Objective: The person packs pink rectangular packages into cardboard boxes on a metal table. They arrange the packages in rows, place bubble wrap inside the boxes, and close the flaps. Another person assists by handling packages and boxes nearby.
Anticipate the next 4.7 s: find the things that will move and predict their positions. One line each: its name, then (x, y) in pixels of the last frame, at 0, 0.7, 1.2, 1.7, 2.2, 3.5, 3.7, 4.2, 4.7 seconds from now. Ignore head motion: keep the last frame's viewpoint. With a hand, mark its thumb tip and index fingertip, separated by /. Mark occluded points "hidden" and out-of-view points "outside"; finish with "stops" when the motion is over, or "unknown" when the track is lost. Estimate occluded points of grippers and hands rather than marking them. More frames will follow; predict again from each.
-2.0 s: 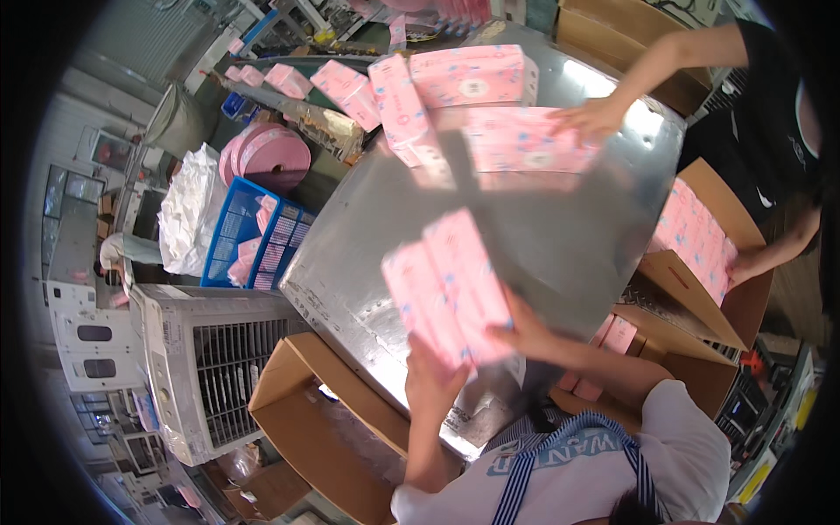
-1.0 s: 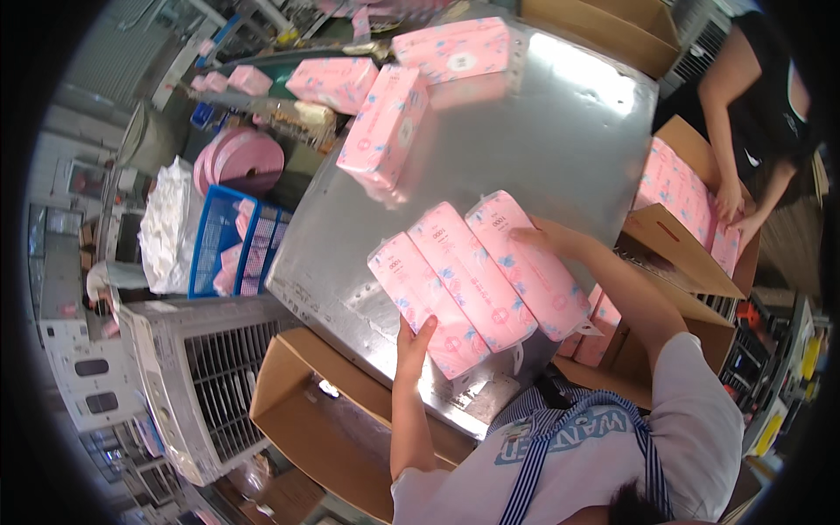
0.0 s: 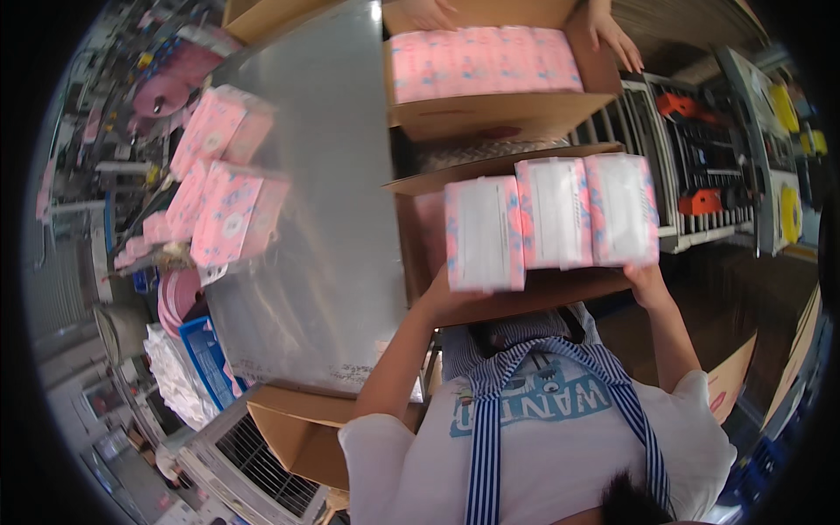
pink tissue pack: (483, 234) (497, 226) (505, 221) stops
pink tissue pack: (553, 213) (533, 220) (535, 211) stops
pink tissue pack: (621, 210) (566, 209) stops
left hand: (487, 289)/(489, 254) (514, 240)/(507, 226) (342, 430)/(338, 428) (396, 386)/(384, 393) (368, 431)/(369, 432) (357, 432)/(364, 430) (362, 416)/(364, 423) (298, 380)/(282, 381) (240, 212)/(239, 220)
right hand: (617, 264)/(616, 221) (541, 188)/(543, 175) (529, 244)/(527, 245) (512, 234)/(506, 235) (497, 252)/(494, 243) (520, 244)/(509, 229) (520, 258)/(513, 250) (555, 256)/(555, 251) (436, 246)/(433, 237)

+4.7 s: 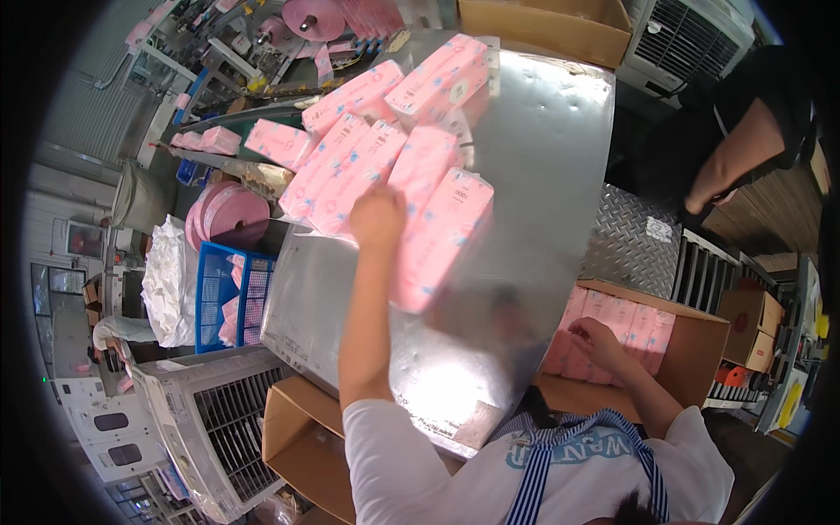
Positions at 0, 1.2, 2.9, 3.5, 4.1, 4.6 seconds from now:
pair of pink tissue packs: (430, 217) (613, 349) (583, 335) stops
bunch of three pink tissue packs: (339, 171) (339, 171) (464, 310) (675, 375) (645, 360) (675, 349)
cardboard box: (627, 352) (627, 352) (627, 352) (627, 352) (627, 352) (657, 359)
left hand: (398, 196)/(387, 202) (590, 356)/(580, 328) (374, 335)/(384, 314) (626, 352)/(631, 353) (604, 348)/(603, 329) (583, 325)/(578, 310)
right hand: (571, 338)/(570, 328) (635, 365)/(633, 353) (568, 282)/(553, 266) (707, 387)/(701, 375) (665, 344)/(667, 336) (712, 377)/(717, 372)

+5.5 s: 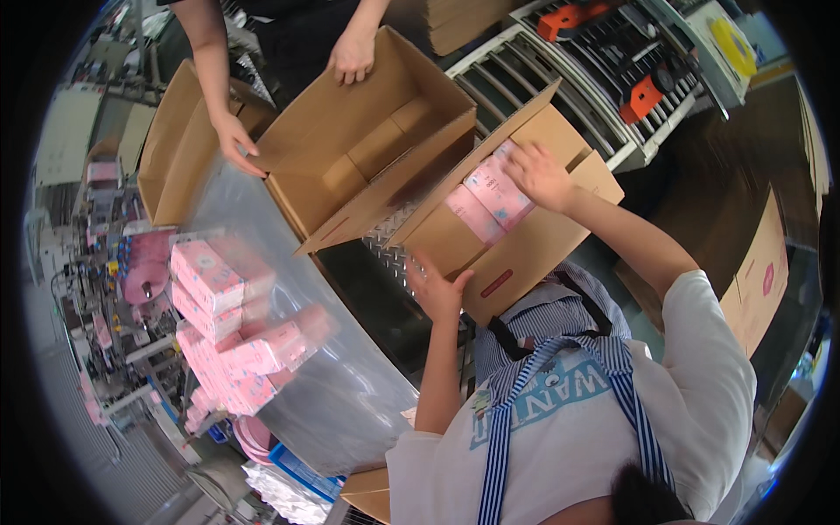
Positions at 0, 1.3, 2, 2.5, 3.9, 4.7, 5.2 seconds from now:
cardboard box: (501, 210) (580, 66) (605, 40) (623, 38) hidden hidden hidden
cardboard box: (759, 278) (759, 278) (759, 278) (759, 278) (756, 339) (519, 253) (514, 212)
left hand: (464, 272)/(425, 253) (527, 97)/(489, 96) (572, 181)/(562, 175) (453, 292)/(455, 293) (621, 280)/(628, 261) (460, 327)/(447, 332) (538, 290)/(526, 285)
right hand: (516, 186)/(508, 165) (595, 41)/(599, 28) (618, 91)/(612, 65) (635, 235)/(644, 214) (776, 442)/(775, 432) (562, 158)/(565, 113) (596, 260)/(605, 214)

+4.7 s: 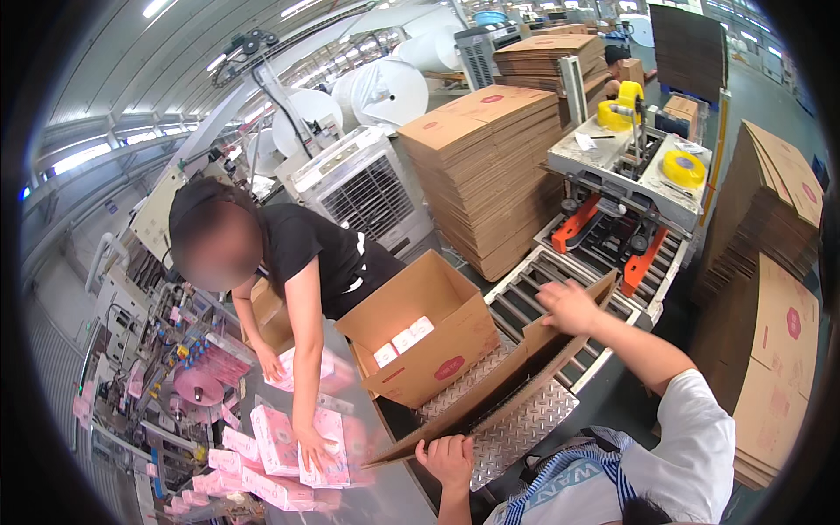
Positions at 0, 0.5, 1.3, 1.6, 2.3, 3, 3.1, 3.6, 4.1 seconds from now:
cardboard box: (505, 374) (522, 374) (507, 399) (502, 408) (521, 393) (522, 392) (502, 396) (415, 444) (415, 444)
pink tissue pack: (278, 491) (278, 491) (278, 491) (278, 491) (278, 491) (278, 491) (300, 499) (335, 484) (335, 484)
pink tissue pack: hidden hidden hidden hidden hidden (221, 469) (221, 469) (234, 490) (242, 504)
pink tissue pack: (276, 440) (276, 440) (276, 440) (276, 440) (276, 440) (276, 440) (276, 440) (267, 441) (291, 423)
left hand: (471, 436)/(462, 441) (548, 433)/(539, 433) (459, 443)/(430, 431) (404, 455)/(411, 447) (448, 441)/(436, 446) (396, 455)/(374, 453) (371, 495)/(339, 502) (271, 487)/(249, 492) (325, 508)/(297, 507)
right hand: (543, 325)/(543, 296) (585, 393)/(595, 362) (567, 320)/(567, 329) (581, 355)/(587, 358) (572, 333)/(575, 312) (580, 315)/(582, 301) (550, 309)/(542, 286) (295, 425)/(270, 423) (315, 413)/(303, 395)

